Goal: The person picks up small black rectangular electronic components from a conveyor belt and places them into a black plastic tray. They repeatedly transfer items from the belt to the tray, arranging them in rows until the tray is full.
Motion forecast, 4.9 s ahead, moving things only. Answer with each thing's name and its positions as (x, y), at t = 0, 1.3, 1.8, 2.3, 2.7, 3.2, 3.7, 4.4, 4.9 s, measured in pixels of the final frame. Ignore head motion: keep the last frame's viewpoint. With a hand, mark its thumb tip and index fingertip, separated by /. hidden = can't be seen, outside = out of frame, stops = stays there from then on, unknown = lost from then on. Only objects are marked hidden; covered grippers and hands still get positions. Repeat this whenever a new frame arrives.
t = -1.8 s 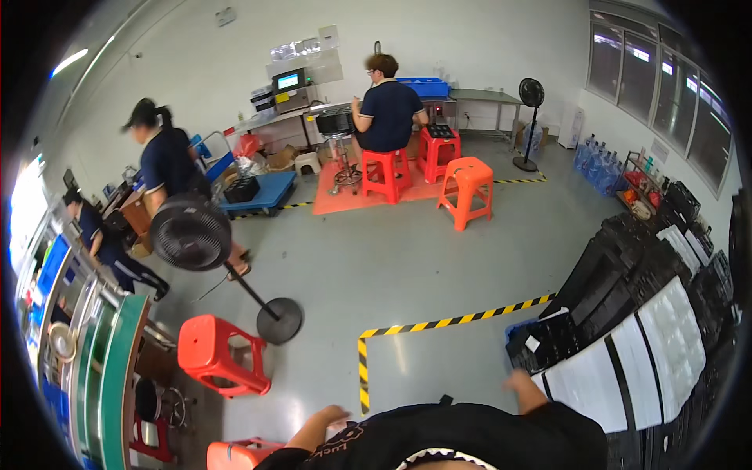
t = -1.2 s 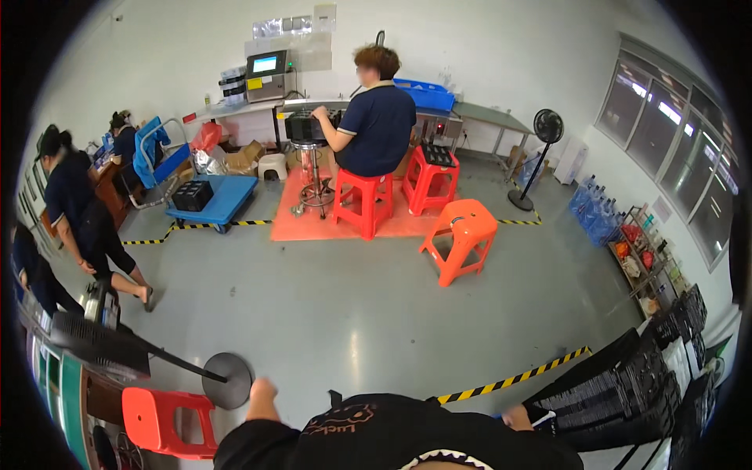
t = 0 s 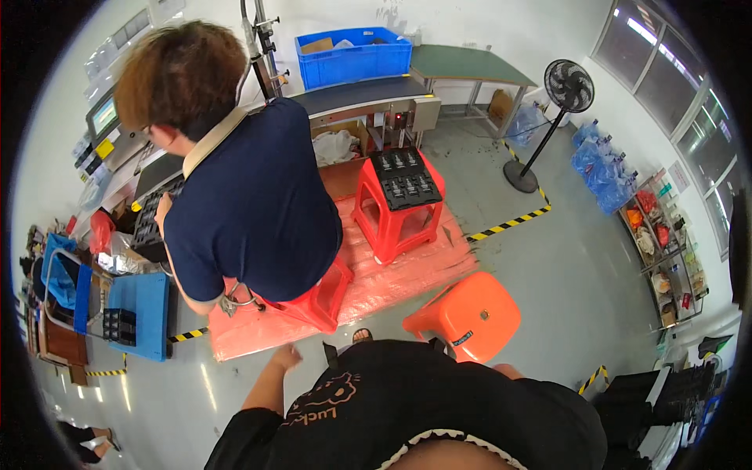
left hand: (299, 364)/(294, 362) (364, 185)/(360, 200) (364, 215)/(360, 224) (399, 271)/(392, 277) (392, 280)/(387, 277) (388, 284)/(376, 282) (360, 269)/(347, 271) (380, 228)/(366, 229) (383, 223)/(366, 220)
right hand: (486, 374)/(488, 372) (448, 217)/(448, 219) (464, 234)/(465, 235) (448, 228)/(449, 229) (435, 227)/(437, 228) (420, 229)/(422, 233) (407, 236)/(411, 239) (425, 229)/(426, 230) (431, 200)/(430, 205)

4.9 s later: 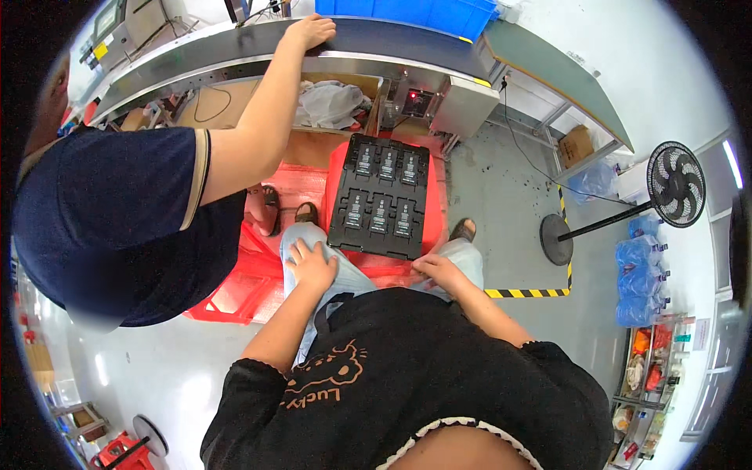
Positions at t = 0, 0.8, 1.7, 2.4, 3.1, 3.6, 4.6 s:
stack of black phone batteries: hidden hidden (329, 34) (389, 38) (381, 129) (367, 254) (368, 242)
left hand: (334, 258)/(315, 242) (348, 246)/(334, 246) (302, 227)/(293, 239) (308, 231)/(292, 239) (327, 194)/(332, 196) (338, 218)/(378, 222) (323, 210)/(352, 225)
right hand: (414, 263)/(412, 266) (424, 252)/(435, 235) (339, 43)/(317, 16) (397, 47)/(386, 25) (390, 153)/(362, 105) (378, 287)/(355, 221) (366, 266)/(362, 221)

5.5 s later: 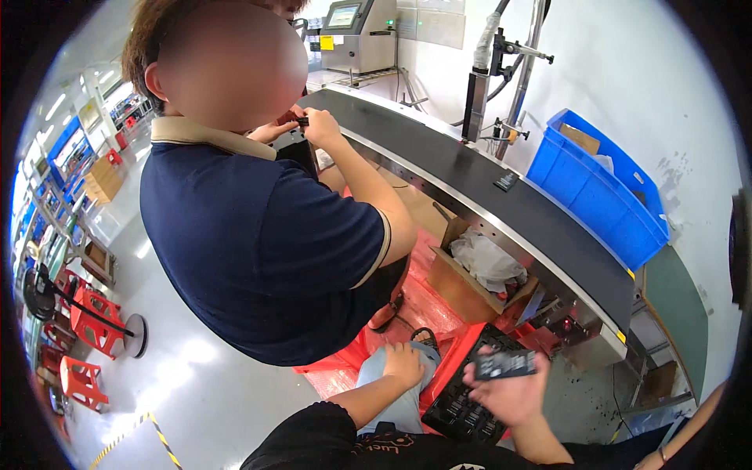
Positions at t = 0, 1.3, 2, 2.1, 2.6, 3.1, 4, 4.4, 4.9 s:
stack of black phone batteries: (505, 365) (579, 237) (579, 304) (531, 345) (465, 395) (493, 366) (482, 409) (549, 259) (537, 195)
right hand: (540, 351)/(487, 350) (579, 255)/(585, 222) (566, 314)/(592, 278) (519, 361)/(539, 322) (494, 381)/(449, 386) (475, 389)/(512, 327) (468, 423)/(495, 392) (538, 278)/(559, 227) (534, 204)/(542, 166)

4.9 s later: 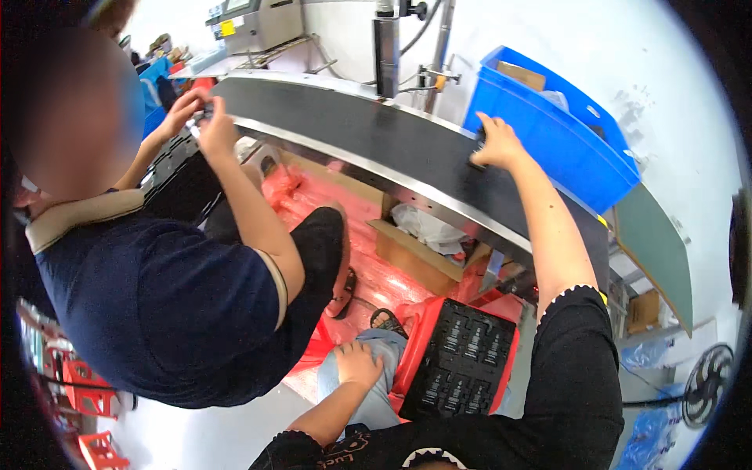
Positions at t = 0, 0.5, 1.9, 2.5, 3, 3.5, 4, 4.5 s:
stack of black phone batteries: (479, 147) (521, 179) (456, 420) (453, 389) (405, 413) (405, 413) (406, 411) (406, 402)
left hand: (382, 358)/(363, 347) (381, 359)/(364, 348) (361, 357)/(341, 346) (390, 358)/(377, 343) (403, 374)/(427, 384) (410, 378)/(424, 392) (414, 377)/(429, 390) (402, 371)/(423, 384)
right hand: (478, 158)/(481, 113) (523, 192)/(526, 154) (468, 411)/(453, 409) (461, 389)/(455, 370) (407, 433)/(398, 386) (401, 432)/(405, 390) (400, 434)/(408, 388) (442, 385)/(461, 360)

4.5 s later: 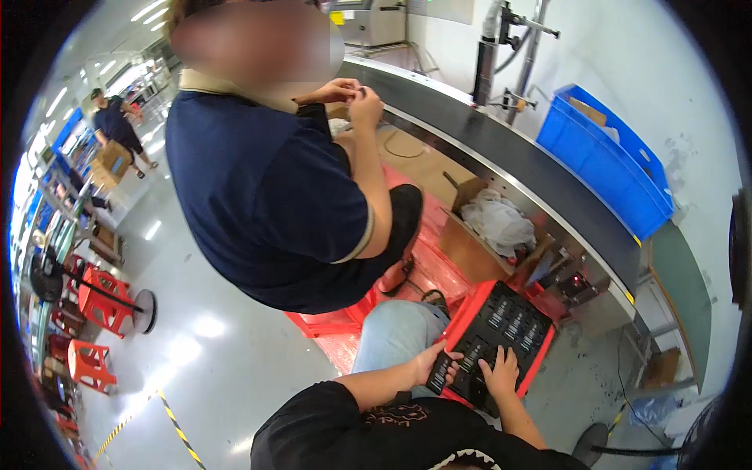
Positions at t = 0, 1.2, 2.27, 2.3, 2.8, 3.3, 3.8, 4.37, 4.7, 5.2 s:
stack of black phone batteries: (441, 371) (398, 356) (446, 372) (442, 370) (438, 376) (444, 374) (479, 363) (554, 280) (569, 188) (570, 185)
left hand: (446, 340)/(461, 356) (409, 318)/(412, 337) (435, 332)/(457, 347) (439, 327)/(463, 345) (441, 339)/(460, 357) (446, 345)/(466, 362) (437, 316)/(425, 297) (421, 323)/(407, 309) (418, 321)/(405, 306) (414, 323)/(400, 307)
right hand: (478, 363)/(500, 343) (491, 402)/(505, 403) (430, 401)/(446, 343) (432, 399)/(447, 341) (428, 398)/(445, 353) (432, 396)/(451, 352) (465, 382)/(485, 337) (542, 306)/(559, 248) (557, 203)/(573, 166) (566, 197)/(571, 170)

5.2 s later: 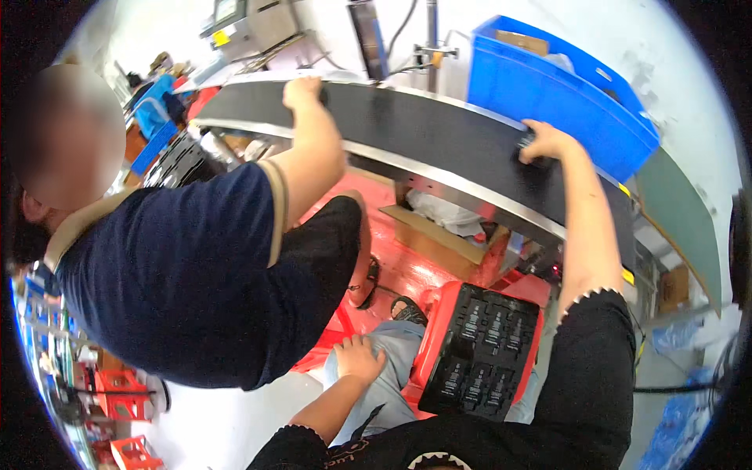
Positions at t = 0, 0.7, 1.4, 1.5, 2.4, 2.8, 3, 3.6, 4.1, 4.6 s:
stack of black phone batteries: (528, 142) (577, 159) (473, 124) (464, 120) (485, 124) (522, 147) (551, 167) (636, 250) (601, 417) (610, 423)
empty black plastic tray: hidden hidden (364, 128) (364, 128) (364, 128) (364, 128) (364, 128) (364, 128) (459, 225) (460, 319)
left hand: (383, 351)/(365, 336) (386, 350)/(368, 339) (385, 350)/(369, 339) (386, 352)/(369, 341) (383, 352)/(364, 342) (381, 350)/(362, 338) (381, 349)/(362, 335) (443, 266)/(430, 255) (441, 302)/(446, 281) (424, 355)/(420, 340)
right hand: (526, 161)/(525, 123) (573, 166)/(591, 140) (468, 143)/(482, 97) (461, 138)/(474, 92) (483, 141)/(491, 113) (511, 148)/(528, 119) (533, 161)/(557, 129) (613, 264)/(651, 218) (584, 436)/(623, 389) (602, 433)/(626, 402)

